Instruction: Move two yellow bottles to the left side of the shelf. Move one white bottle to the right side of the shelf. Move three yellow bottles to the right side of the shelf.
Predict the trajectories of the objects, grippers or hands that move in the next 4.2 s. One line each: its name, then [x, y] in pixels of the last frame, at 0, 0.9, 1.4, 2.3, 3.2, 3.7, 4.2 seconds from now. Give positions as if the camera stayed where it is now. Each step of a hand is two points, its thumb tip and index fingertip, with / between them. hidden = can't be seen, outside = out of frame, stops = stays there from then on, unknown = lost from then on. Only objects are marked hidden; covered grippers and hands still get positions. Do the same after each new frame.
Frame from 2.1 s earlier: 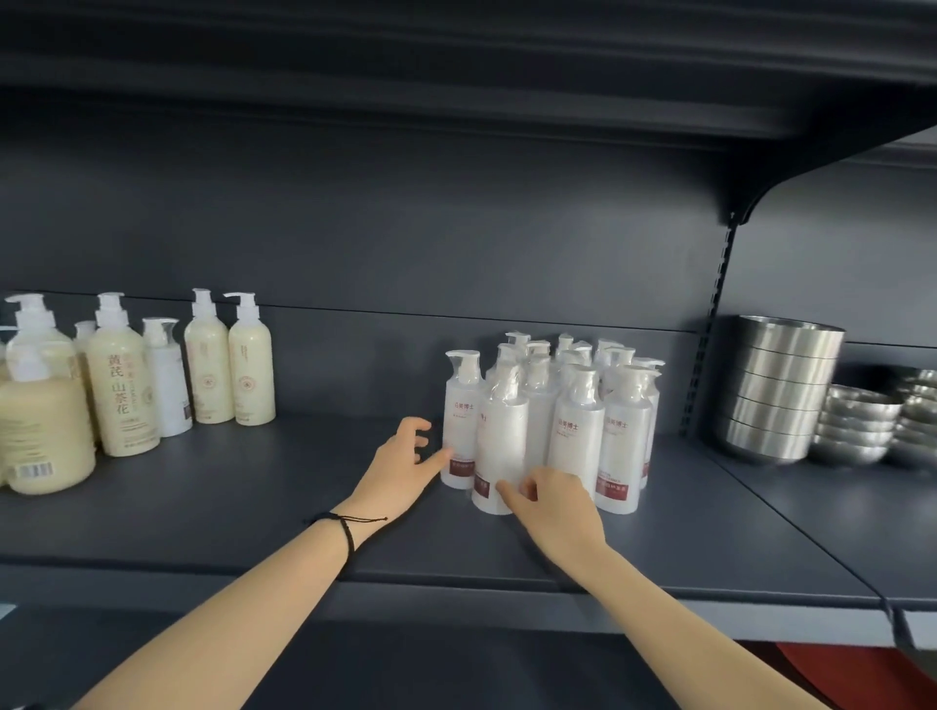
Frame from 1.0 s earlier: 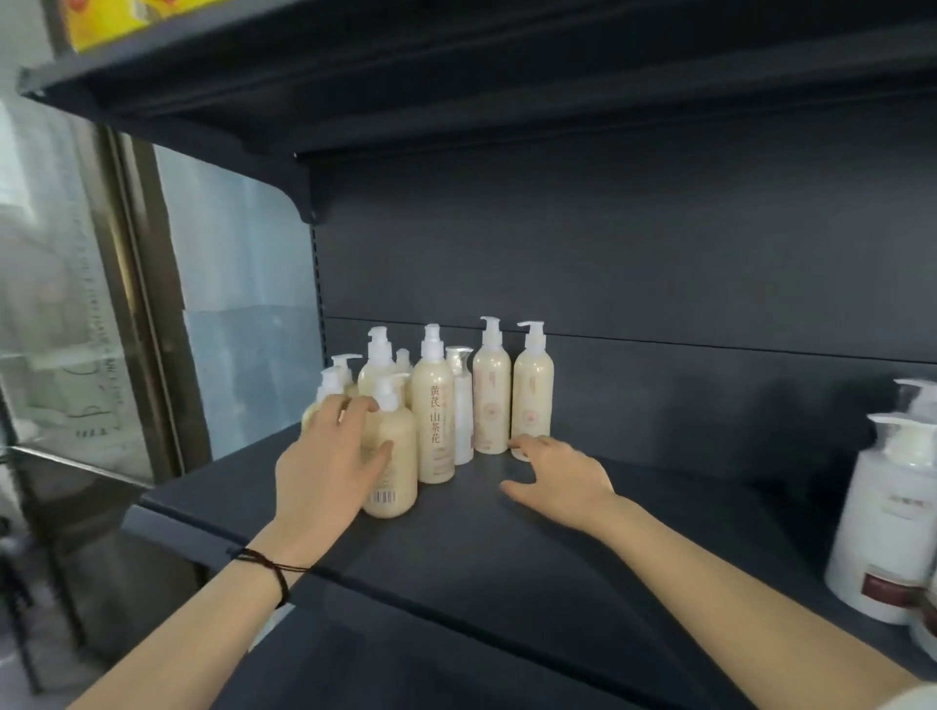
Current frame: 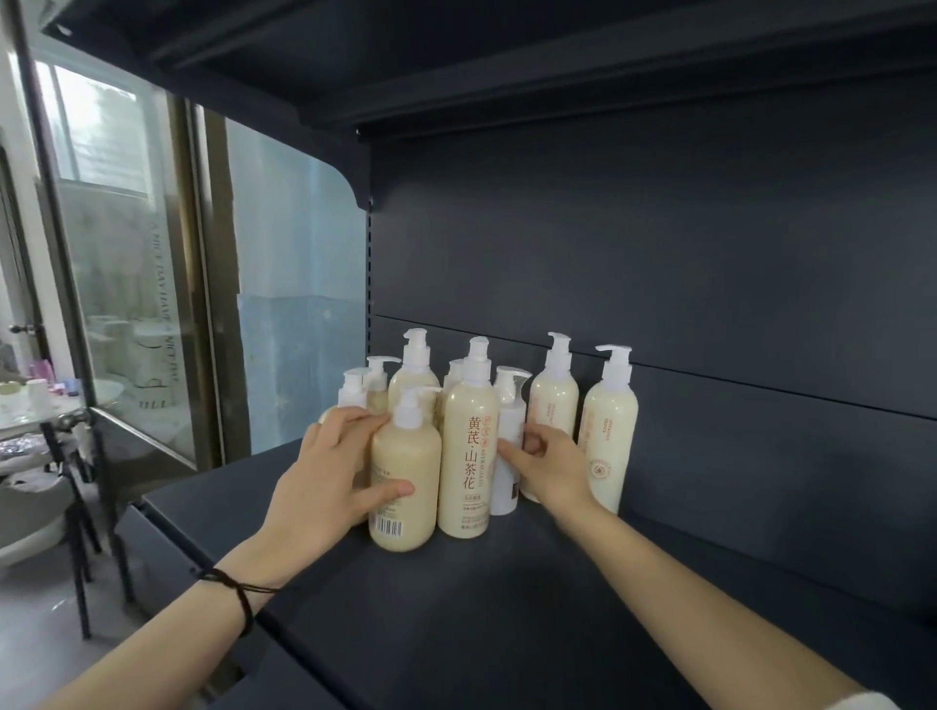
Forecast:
white pump bottle with maroon label: [507, 448] [522, 472] [573, 561] outside outside outside outside
left hand: [413, 481]/[390, 410] [409, 476]/[386, 405] [490, 555]/[469, 490] outside outside outside [514, 570]/[516, 509]
right hand: [496, 441]/[509, 444] [506, 460]/[537, 442] [550, 541]/[593, 513] outside outside outside [579, 606]/[596, 532]

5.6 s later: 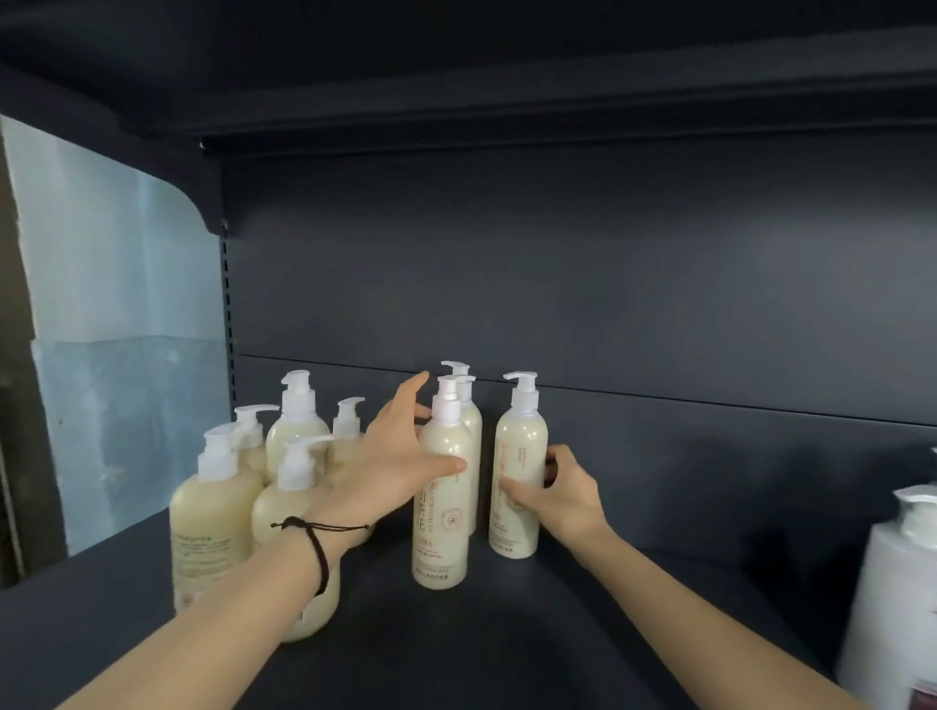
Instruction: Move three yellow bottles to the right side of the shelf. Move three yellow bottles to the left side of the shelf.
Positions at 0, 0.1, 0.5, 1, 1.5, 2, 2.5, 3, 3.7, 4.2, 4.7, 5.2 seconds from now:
tall pale yellow pump bottle: [442, 495] [447, 492] [491, 485] [540, 483] stops
tall pale yellow pump bottle: [517, 476] [530, 477] [578, 483] [597, 484] stops
tall pale yellow pump bottle: [296, 427] [296, 427] [296, 427] [296, 427] [296, 427] [296, 427] [296, 427] [296, 485] [316, 501] [454, 494] [477, 488] [477, 488]
short wide yellow pump bottle: [212, 527] [212, 527] [212, 527] [212, 527] [212, 527] [212, 527] [212, 527] [212, 527] [168, 515] [209, 515] [291, 523] [322, 527]
short wide yellow pump bottle: [293, 534] [293, 534] [293, 534] [293, 534] [293, 534] [293, 534] [293, 534] [293, 534] [242, 530] [281, 527] [366, 528] [396, 524]
left hand: [465, 463]/[429, 370] [467, 469]/[432, 402] [506, 486]/[472, 456] [555, 482]/[520, 464] [440, 550]/[433, 530] [199, 614]/[176, 574] [222, 583]/[172, 495] [190, 556]/[160, 498] [191, 555]/[164, 493] [239, 549]/[207, 489] [299, 570]/[267, 495] [304, 572]/[291, 513]
right hand: [503, 482]/[532, 462] [516, 483]/[544, 461] [563, 491]/[591, 465] [581, 492]/[624, 481] [459, 557]/[472, 534] [335, 602]/[352, 525] [264, 581]/[293, 545] [281, 514]/[324, 476] [288, 526]/[345, 477] [417, 512]/[481, 471] [448, 529]/[458, 534] [387, 569]/[420, 528]

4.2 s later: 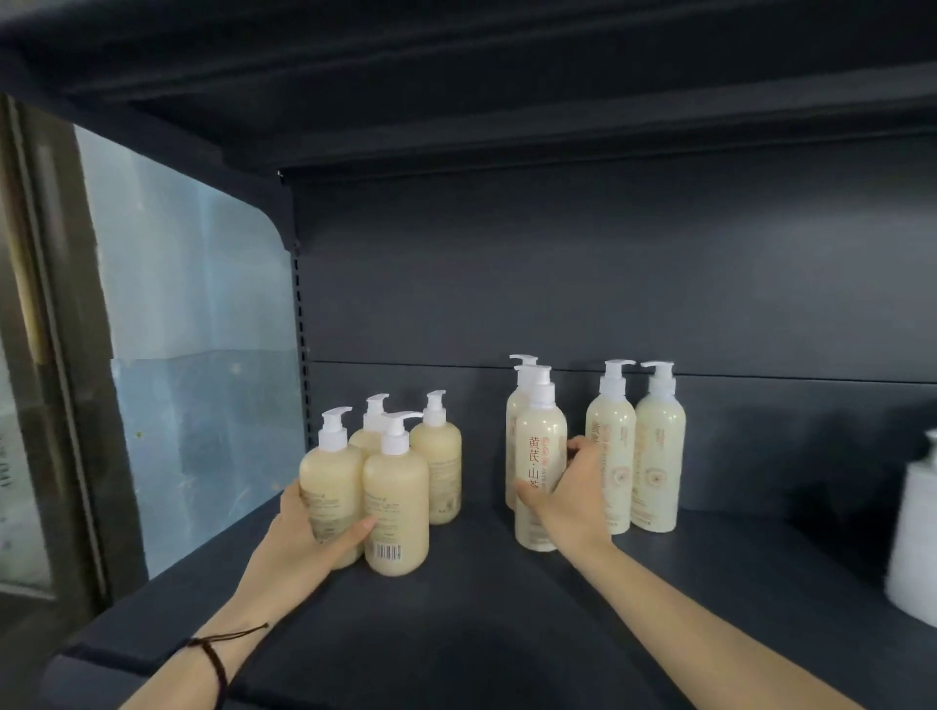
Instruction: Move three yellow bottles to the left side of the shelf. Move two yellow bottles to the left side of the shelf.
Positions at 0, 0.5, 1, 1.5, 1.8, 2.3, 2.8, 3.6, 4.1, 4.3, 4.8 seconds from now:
tall pale yellow pump bottle: [539, 468] [557, 463] stops
short wide yellow pump bottle: [332, 498] [401, 501] [431, 502] [418, 491] [417, 491] [404, 487] [387, 478] [374, 470] [371, 469] [364, 467] [381, 448]
short wide yellow pump bottle: [395, 505] [467, 502] [494, 496] [479, 486] [474, 479] stops
short wide yellow pump bottle: [369, 441] [369, 441] [369, 441] [369, 441] [369, 441] [367, 465] [346, 457] [322, 453] [336, 457] [332, 452] [337, 444]
left hand: [380, 519]/[330, 475] [427, 536]/[383, 477] [432, 537]/[409, 490] [407, 502]/[393, 480] [358, 471]/[339, 474] [377, 481]/[359, 436] [338, 465]/[334, 449] [342, 478]/[310, 434] [335, 482]/[339, 455] [346, 477]/[328, 450] [352, 475]/[331, 447]
right hand: [510, 485]/[562, 446] [542, 497]/[552, 500] [499, 531]/[518, 497] [459, 512]/[498, 489] [447, 505]/[478, 512] [375, 519]/[408, 491] [347, 494]/[404, 474] [354, 491]/[401, 464] [364, 494]/[391, 459] [358, 491]/[387, 449] [382, 467]/[417, 436]

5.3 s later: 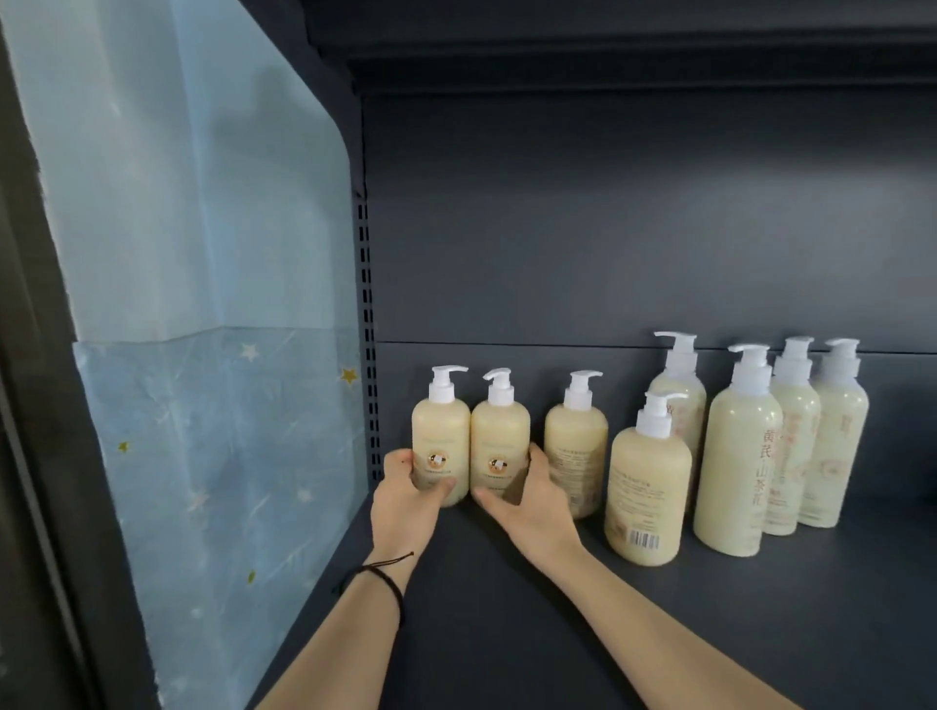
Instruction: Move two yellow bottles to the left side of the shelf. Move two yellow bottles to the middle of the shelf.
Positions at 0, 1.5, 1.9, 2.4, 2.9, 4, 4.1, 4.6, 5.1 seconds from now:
short wide yellow pump bottle: [499, 448] [499, 429] stops
short wide yellow pump bottle: [647, 489] [573, 486] [484, 484] [478, 477] [465, 474] [437, 477] stops
short wide yellow pump bottle: [441, 445] [452, 418] stops
short wide yellow pump bottle: [575, 454] [575, 454] [576, 454] [556, 464] [537, 483] [515, 484] stops
left hand: [449, 480]/[420, 456] [627, 519]/[559, 442] [512, 521]/[461, 456] [525, 512]/[457, 446] [476, 502]/[449, 456] [455, 516]/[419, 458] [455, 520]/[421, 459] [465, 515]/[415, 457] [465, 520]/[444, 500]
right hand: [479, 485]/[522, 438] [649, 555]/[597, 482] [581, 481]/[609, 433] [546, 510]/[575, 455] [534, 524]/[562, 458] [511, 544]/[537, 462] [502, 538]/[529, 465] [488, 533]/[524, 465] [646, 536]/[640, 503]

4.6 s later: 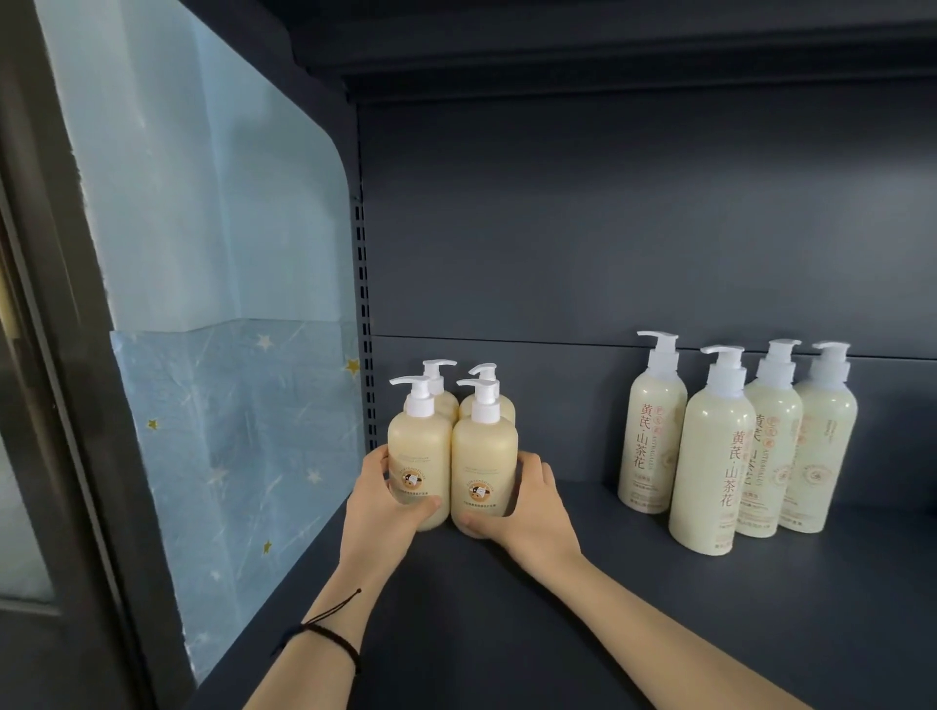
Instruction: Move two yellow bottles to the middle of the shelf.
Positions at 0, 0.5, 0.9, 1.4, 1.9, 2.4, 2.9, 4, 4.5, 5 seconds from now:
tall pale yellow pump bottle: [770, 448] [770, 448] [770, 448] [766, 447] [743, 444] [704, 439] [700, 413] stops
tall pale yellow pump bottle: [818, 447] [818, 447] [818, 447] [818, 447] [818, 447] [818, 447] [799, 446] [726, 468] stops
tall pale yellow pump bottle: [713, 463] [713, 463] [713, 463] [713, 458] [650, 462] [649, 461] [645, 457] [649, 458] [656, 458] [658, 459]
left hand: [441, 500]/[400, 445] [434, 504]/[418, 485] [615, 517]/[594, 489] [773, 498]/[686, 433] [680, 505]/[642, 441] [679, 501]/[630, 443] [671, 501]/[626, 448] [668, 499]/[628, 445] [680, 497]/[636, 446] [690, 550]/[644, 523]
right hand: [459, 517]/[501, 457] [610, 529]/[610, 498] [775, 514]/[770, 490] [771, 473]/[801, 453] [729, 464]/[769, 447] [723, 451]/[743, 425] [783, 461]/[851, 423] [730, 479]/[731, 443] [727, 480]/[732, 451] [790, 564]/[781, 520]

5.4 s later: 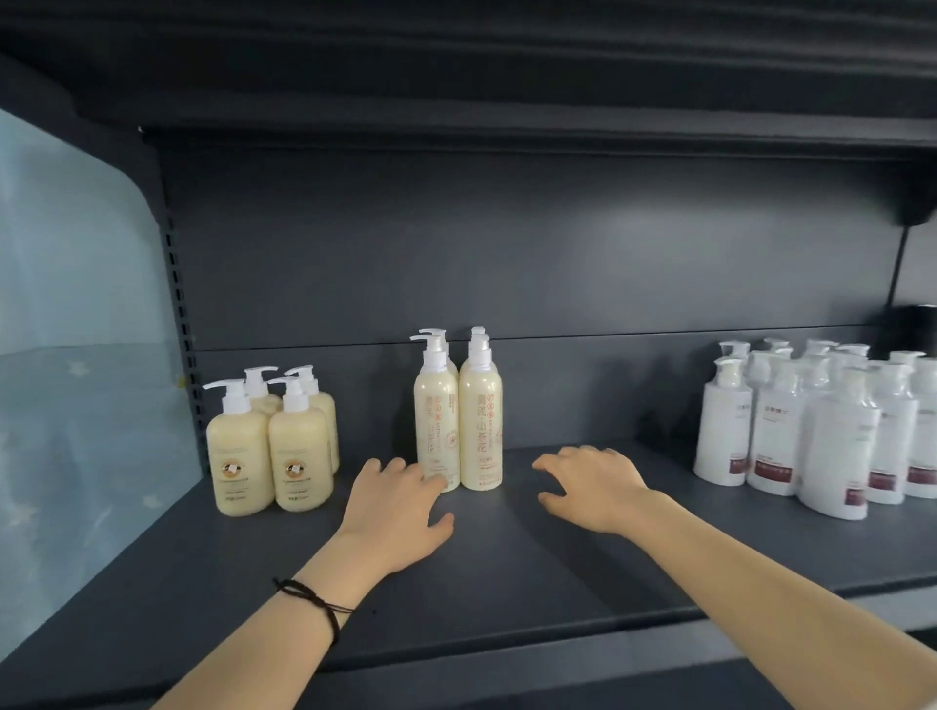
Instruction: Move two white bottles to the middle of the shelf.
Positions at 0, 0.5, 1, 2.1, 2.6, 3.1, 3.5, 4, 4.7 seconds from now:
white pump bottle with maroon label: [840, 451] [840, 451] [840, 451] [749, 446] [645, 416] [630, 405] stops
white pump bottle with maroon label: [723, 427] [723, 427] [723, 427] [691, 440] [607, 415] [593, 407] stops
white pump bottle with maroon label: [777, 433] [777, 433] [777, 433] [777, 433] [777, 433] [777, 433] [777, 433] [777, 433] [759, 439]
left hand: [456, 506]/[437, 486] [670, 527]/[646, 500] [758, 455]/[723, 423] [711, 461]/[672, 422] [621, 432]/[590, 398] [603, 426]/[573, 395] [619, 453]/[598, 433] [787, 466]/[746, 416] [791, 472]/[746, 436]
right hand: [537, 487]/[531, 456] [734, 522]/[728, 492] [856, 455]/[875, 428] [748, 455]/[735, 422] [643, 424]/[643, 404] [623, 414]/[624, 393] [679, 458]/[665, 449] [860, 480]/[841, 469] [861, 457]/[879, 446]

